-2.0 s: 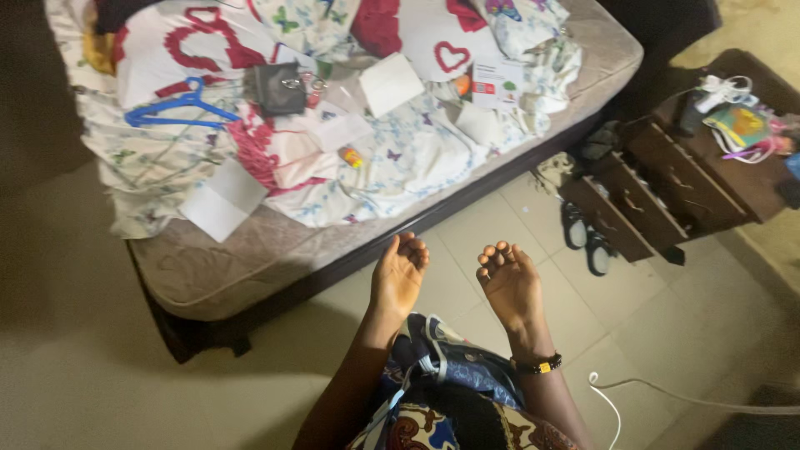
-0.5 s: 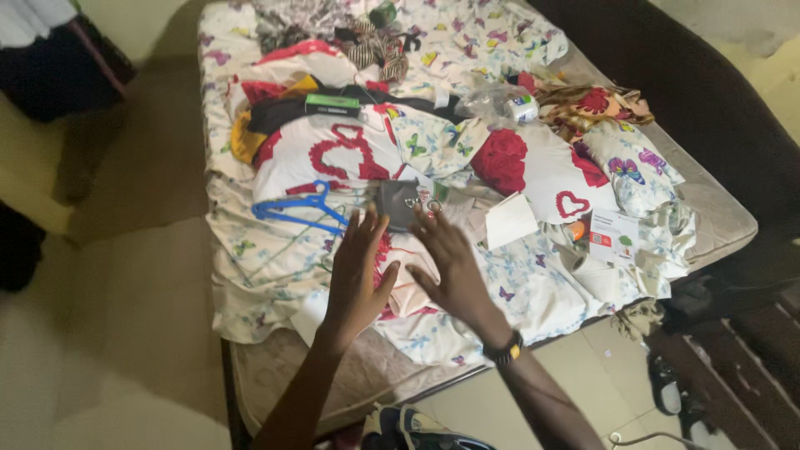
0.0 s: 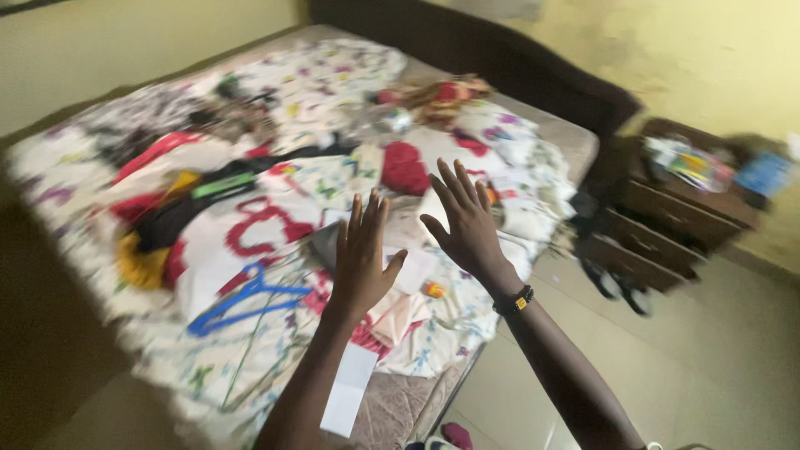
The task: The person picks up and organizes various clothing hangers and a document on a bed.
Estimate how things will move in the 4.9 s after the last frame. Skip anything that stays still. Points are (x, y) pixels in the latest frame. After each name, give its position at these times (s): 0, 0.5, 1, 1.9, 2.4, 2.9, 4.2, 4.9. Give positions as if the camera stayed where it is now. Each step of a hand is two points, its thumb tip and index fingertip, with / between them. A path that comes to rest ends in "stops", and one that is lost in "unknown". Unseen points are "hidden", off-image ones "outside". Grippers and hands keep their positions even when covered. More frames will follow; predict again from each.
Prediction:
left hand: (403, 255)/(383, 200) (416, 325)/(407, 281) outside outside outside outside outside outside
right hand: (422, 221)/(432, 175) (466, 315)/(474, 287) outside outside outside outside (7, 157)/(13, 122) outside

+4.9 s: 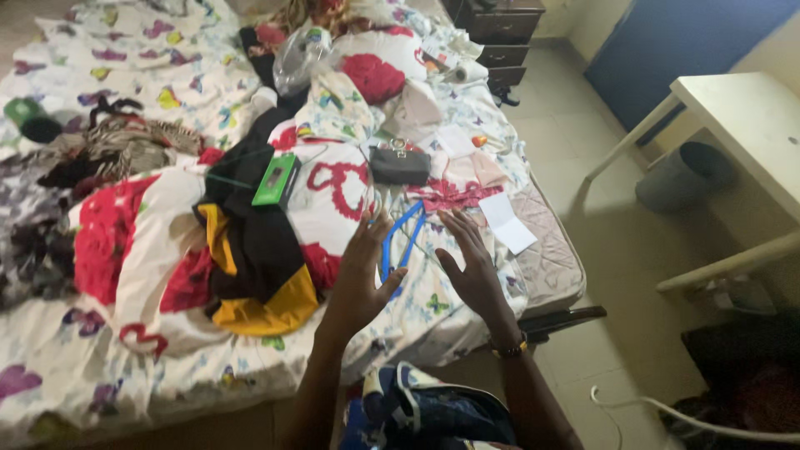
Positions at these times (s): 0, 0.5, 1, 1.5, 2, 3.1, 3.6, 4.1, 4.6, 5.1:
left hand: (403, 269)/(388, 220) (346, 394)/(348, 375) outside outside outside outside outside outside outside outside
right hand: (437, 252)/(442, 217) (414, 339)/(400, 343) (202, 396)/(195, 396) outside outside outside outside outside/(0, 248) outside outside

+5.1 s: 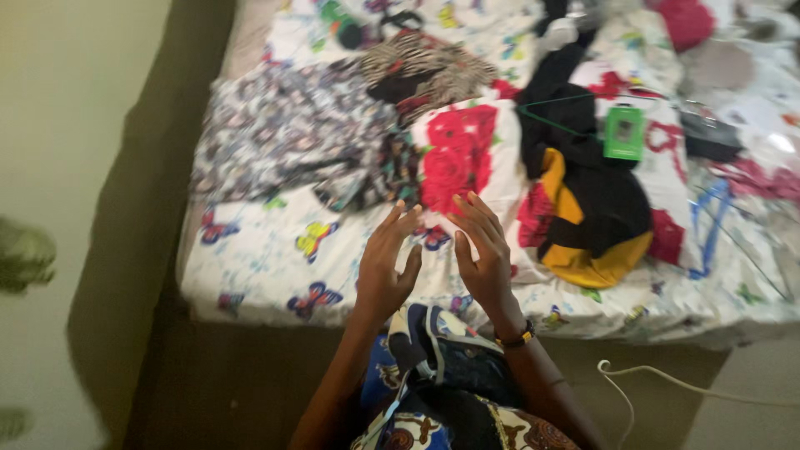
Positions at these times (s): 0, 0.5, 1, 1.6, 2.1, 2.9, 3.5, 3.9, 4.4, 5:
left hand: (418, 248)/(419, 219) (370, 261)/(366, 240) (351, 181)/(294, 129) (523, 64)/outside (731, 96)/outside outside (686, 285)/(698, 244) (562, 241)/(560, 203) (511, 210)/(513, 176) (697, 310)/(695, 309)
right hand: (458, 231)/(448, 215) (398, 242)/(382, 232) (359, 179)/(350, 112) (542, 49)/outside (770, 100)/outside outside (730, 277)/(739, 256) (588, 235)/(591, 215) (565, 204)/(568, 180) (779, 343)/(756, 328)

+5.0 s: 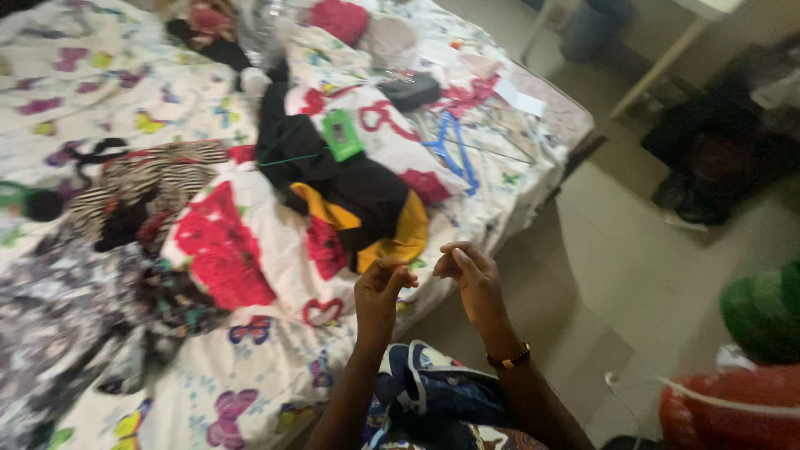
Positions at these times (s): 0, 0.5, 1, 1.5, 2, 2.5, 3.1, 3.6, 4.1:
green wire hanger: (494, 141) (494, 141) (494, 141) (494, 141) (494, 141) (487, 144) (482, 144) (482, 150) (507, 104)
left hand: (404, 268)/(406, 265) (553, 228)/(539, 255) (586, 138)/(577, 153) (562, 94)/(560, 105) (534, 105)/(535, 110) (533, 111)/(534, 116) (531, 114)/(534, 118) (536, 115)/(538, 120) (541, 99)/(540, 107)
right hand: (459, 250)/(444, 250) (587, 221)/(575, 252) (598, 146)/(598, 166) (594, 80)/(583, 90) (557, 108)/(553, 112) (530, 129)/(534, 129) (529, 134)/(528, 132) (520, 138)/(522, 142) (553, 80)/(547, 82)

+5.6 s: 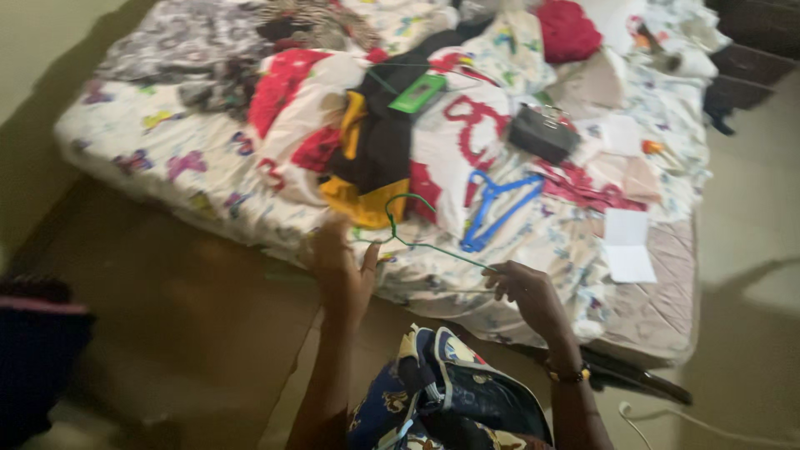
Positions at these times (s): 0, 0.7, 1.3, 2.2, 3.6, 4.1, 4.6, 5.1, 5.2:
green wire hanger: (398, 260) (346, 130) (368, 49) (410, 253) outside outside hidden hidden hidden
left hand: (377, 244)/(349, 217) (340, 165)/(347, 159) (368, 94)/(375, 82) (346, 263)/(378, 264) outside outside outside outside outside
right hand: (504, 282)/(488, 272) (349, 188)/(364, 143) (364, 158)/(375, 129) (336, 273)/(352, 292) outside outside outside unknown

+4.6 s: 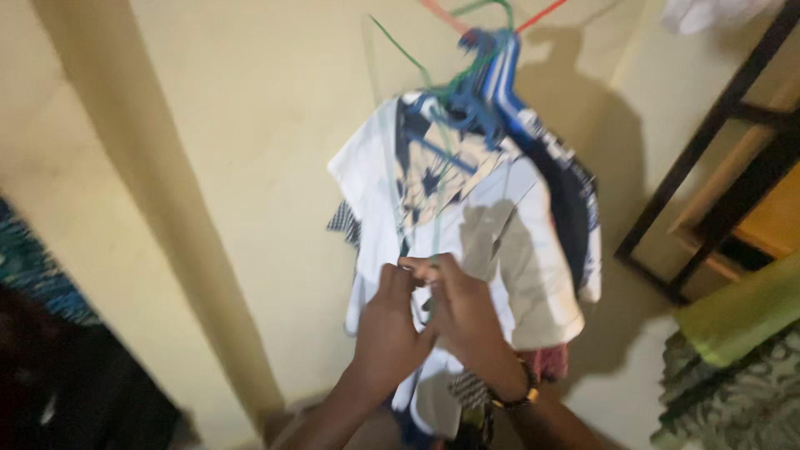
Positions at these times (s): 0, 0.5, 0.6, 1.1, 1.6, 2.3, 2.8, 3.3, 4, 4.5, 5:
green wire hanger: (419, 125) (507, 82) (493, 78) (478, 106) (486, 101) (481, 110) hidden hidden hidden hidden hidden
left hand: (439, 315)/(420, 273) (520, 215)/(506, 180) (513, 201)/(498, 169) (502, 193)/(488, 180) (487, 223)/(481, 196) (370, 362)/(342, 324) outside unknown
right hand: (428, 270)/(424, 273) (521, 151)/(511, 168) (513, 138)/(501, 156) (490, 135)/(482, 130) (489, 189)/(493, 163) (384, 357)/(339, 314) outside unknown

